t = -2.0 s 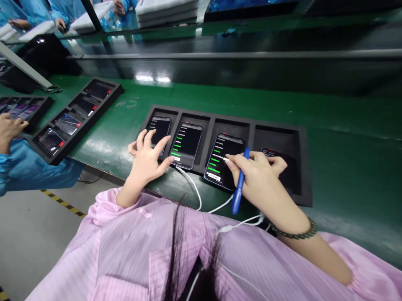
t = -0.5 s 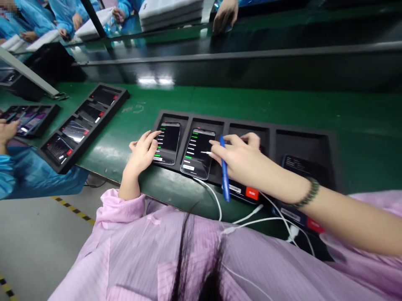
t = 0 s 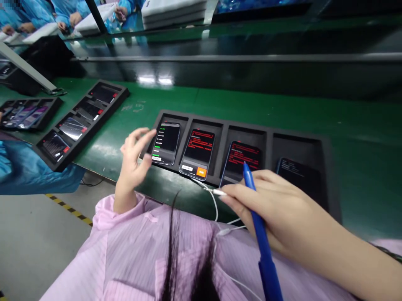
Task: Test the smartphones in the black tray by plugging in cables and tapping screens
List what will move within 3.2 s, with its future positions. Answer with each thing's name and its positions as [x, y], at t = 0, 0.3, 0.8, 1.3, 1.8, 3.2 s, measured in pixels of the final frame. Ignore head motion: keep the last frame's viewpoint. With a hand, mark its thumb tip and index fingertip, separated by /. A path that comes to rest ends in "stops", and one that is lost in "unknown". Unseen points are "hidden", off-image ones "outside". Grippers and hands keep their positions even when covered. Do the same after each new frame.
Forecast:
blue pen: [261, 234] [238, 265] outside [245, 221] [190, 127] [183, 135]
white earphone cable: [229, 227] [214, 254] [149, 246] [142, 204] [183, 218] [182, 223]
left hand: [158, 156]/[160, 134] [200, 236]/[211, 226] unknown
right hand: [225, 195]/[224, 200] [210, 227]/[205, 227] [246, 280]/[244, 281] [203, 199]/[190, 188] [176, 126]/[178, 127] [173, 129]/[175, 134]

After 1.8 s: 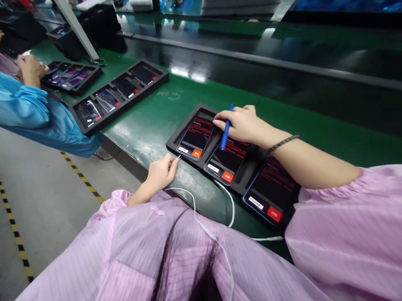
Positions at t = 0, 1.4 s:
blue pen: [227, 128] [218, 134]
left hand: [175, 160]/[171, 167] [174, 152]/[171, 157]

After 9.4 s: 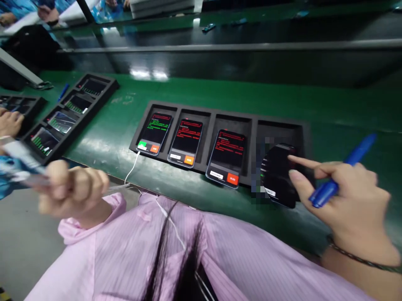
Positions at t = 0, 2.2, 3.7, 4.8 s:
blue pen: [343, 171] hidden [143, 190] [162, 141]
white earphone cable: [154, 201] [142, 195] [165, 195] [165, 195]
bunch of white charging cables: [44, 178] [149, 193] [115, 189] [152, 94]
left hand: [55, 188]/[77, 200] [129, 223]/[135, 213] [112, 199]/[116, 202] [152, 95]/[155, 97]

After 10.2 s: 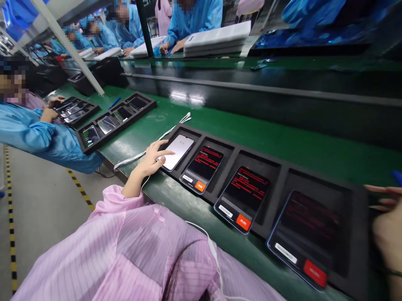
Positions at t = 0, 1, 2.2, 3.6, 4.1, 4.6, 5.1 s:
blue pen: hidden outside outside [297, 184] [201, 171] [198, 173] [195, 173]
white earphone cable: [195, 226] [195, 226] [195, 226] [176, 220] [168, 209] [165, 208] [165, 207]
left hand: [167, 158]/[175, 154] [162, 154]/[173, 152] [154, 155]/[169, 149] [156, 164]/[153, 170] [159, 166]/[154, 173] stops

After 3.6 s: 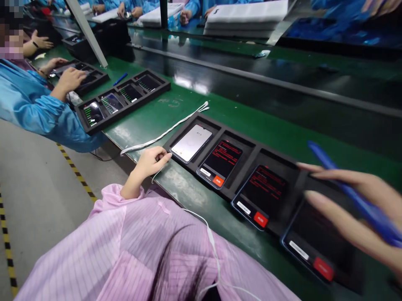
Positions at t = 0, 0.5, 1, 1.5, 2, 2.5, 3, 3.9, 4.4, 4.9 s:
blue pen: [355, 194] [251, 171] [226, 169] [221, 169] [223, 170] [197, 169] [198, 179] [189, 177] [198, 174] [194, 172]
white earphone cable: [192, 213] [180, 201] [176, 199] [175, 198] [176, 198] [175, 197] [174, 197] [174, 202] [183, 206] [176, 203]
right hand: [278, 198]/[280, 177] [211, 145]/[202, 161] [193, 157]/[194, 163] [192, 158]/[192, 165] [191, 154]/[191, 162] [183, 152]/[183, 152] [186, 162]/[187, 161] [183, 164]/[184, 160] [186, 164]/[188, 158] [187, 160]/[189, 157]

